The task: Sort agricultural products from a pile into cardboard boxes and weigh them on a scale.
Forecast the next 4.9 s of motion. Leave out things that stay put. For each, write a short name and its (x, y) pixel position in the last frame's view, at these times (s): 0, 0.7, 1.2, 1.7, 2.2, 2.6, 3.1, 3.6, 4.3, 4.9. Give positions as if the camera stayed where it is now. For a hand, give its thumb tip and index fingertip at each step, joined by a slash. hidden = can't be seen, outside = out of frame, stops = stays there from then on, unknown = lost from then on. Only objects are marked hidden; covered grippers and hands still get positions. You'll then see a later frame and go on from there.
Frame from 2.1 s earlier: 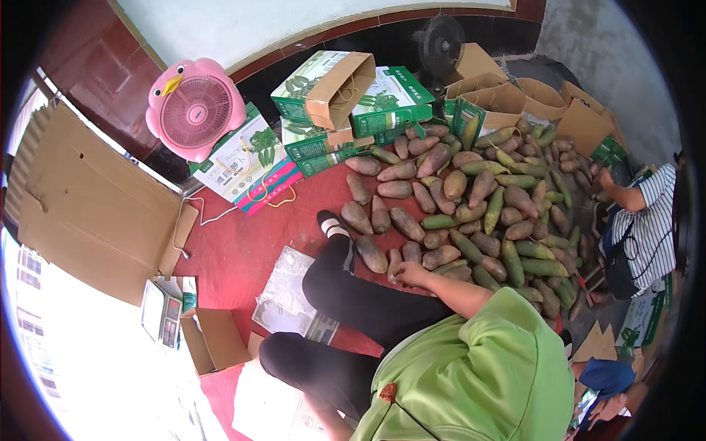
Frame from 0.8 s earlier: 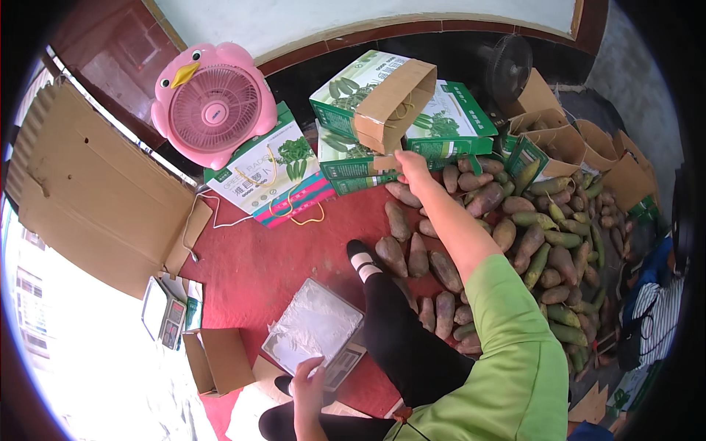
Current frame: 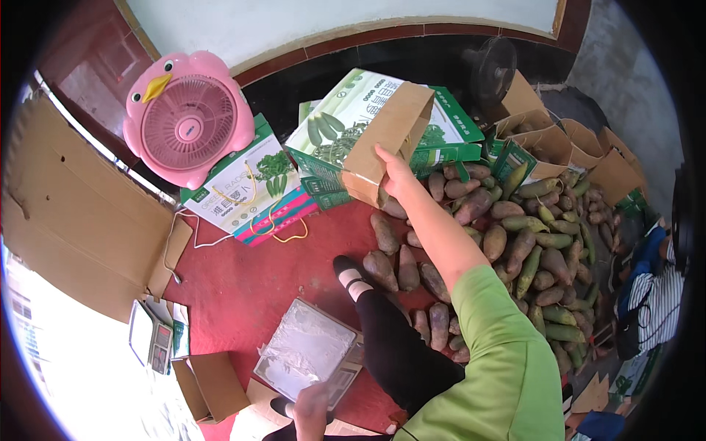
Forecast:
green and white cardboard box with yellow handles: (359, 135) (283, 279) (273, 384) (304, 405) (361, 423) (294, 386) (280, 379) (292, 374) (286, 378) (282, 385)
long green radish: (494, 309) (494, 309) (494, 309) (494, 309) (494, 309) (494, 309) (494, 309) (490, 304) (480, 307) (268, 362)
left hand: (325, 396)/(322, 385) (284, 414)/(279, 403) (287, 416)/(267, 406) (300, 408)/(285, 389) (371, 393)/(393, 363) (279, 415)/(265, 399) (283, 404)/(279, 397) (296, 403)/(293, 397) (303, 392)/(298, 383) (299, 398)/(295, 394)
right hand: (378, 144)/(374, 145) (304, 317)/(304, 307) (315, 381)/(308, 374) (348, 366)/(338, 355) (423, 404)/(414, 398) (468, 334)/(468, 330) (500, 330)/(502, 324) (496, 322)/(504, 312) (493, 324)/(489, 312) (300, 355)/(291, 343)

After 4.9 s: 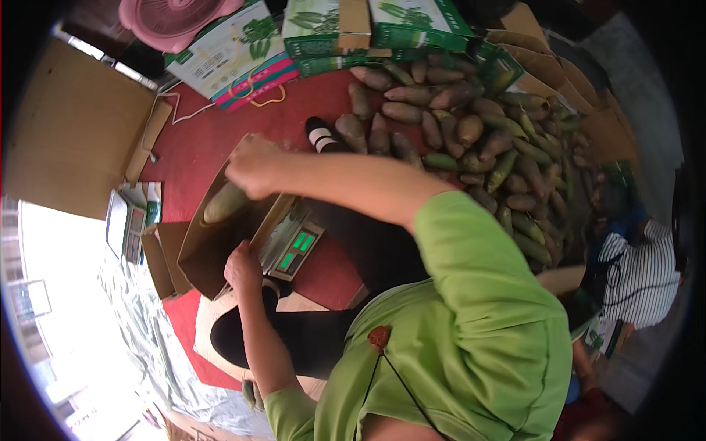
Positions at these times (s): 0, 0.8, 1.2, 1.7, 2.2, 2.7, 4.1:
long green radish: (225, 203) hidden hidden hidden (274, 192) stops
right hand: (256, 186)/(249, 175) (343, 180)/(339, 170) (430, 221)/(428, 213) (478, 206)/(476, 195) (474, 207)/(472, 191) (384, 125)/(385, 78) (469, 159)/(471, 153)

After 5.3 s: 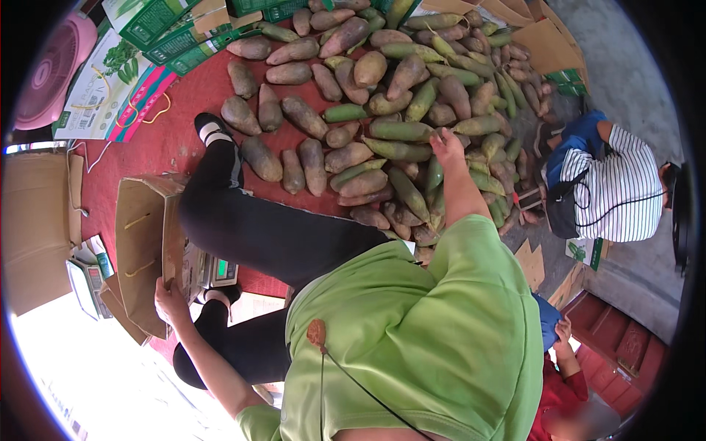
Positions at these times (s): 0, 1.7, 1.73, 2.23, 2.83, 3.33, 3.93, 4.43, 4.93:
green-brown radish with root tail: hidden hidden hidden hidden hidden hidden hidden (392, 147) (155, 156)
left hand: (172, 282)/(167, 280) (178, 278)/(177, 274) (178, 277)/(177, 273) (177, 278)/(175, 279) (174, 277)/(166, 278) (171, 278)/(162, 278) (173, 278)/(168, 280) (177, 299)/(175, 297) (184, 304)/(184, 302)
right hand: (441, 128)/(443, 129) (88, 255)/(77, 243) (95, 267)/(85, 257) (168, 192)/(159, 186) (419, 145)/(418, 138) (439, 234)/(440, 234) (430, 224)/(433, 222) (409, 136)/(414, 139) (151, 101)/(153, 105)

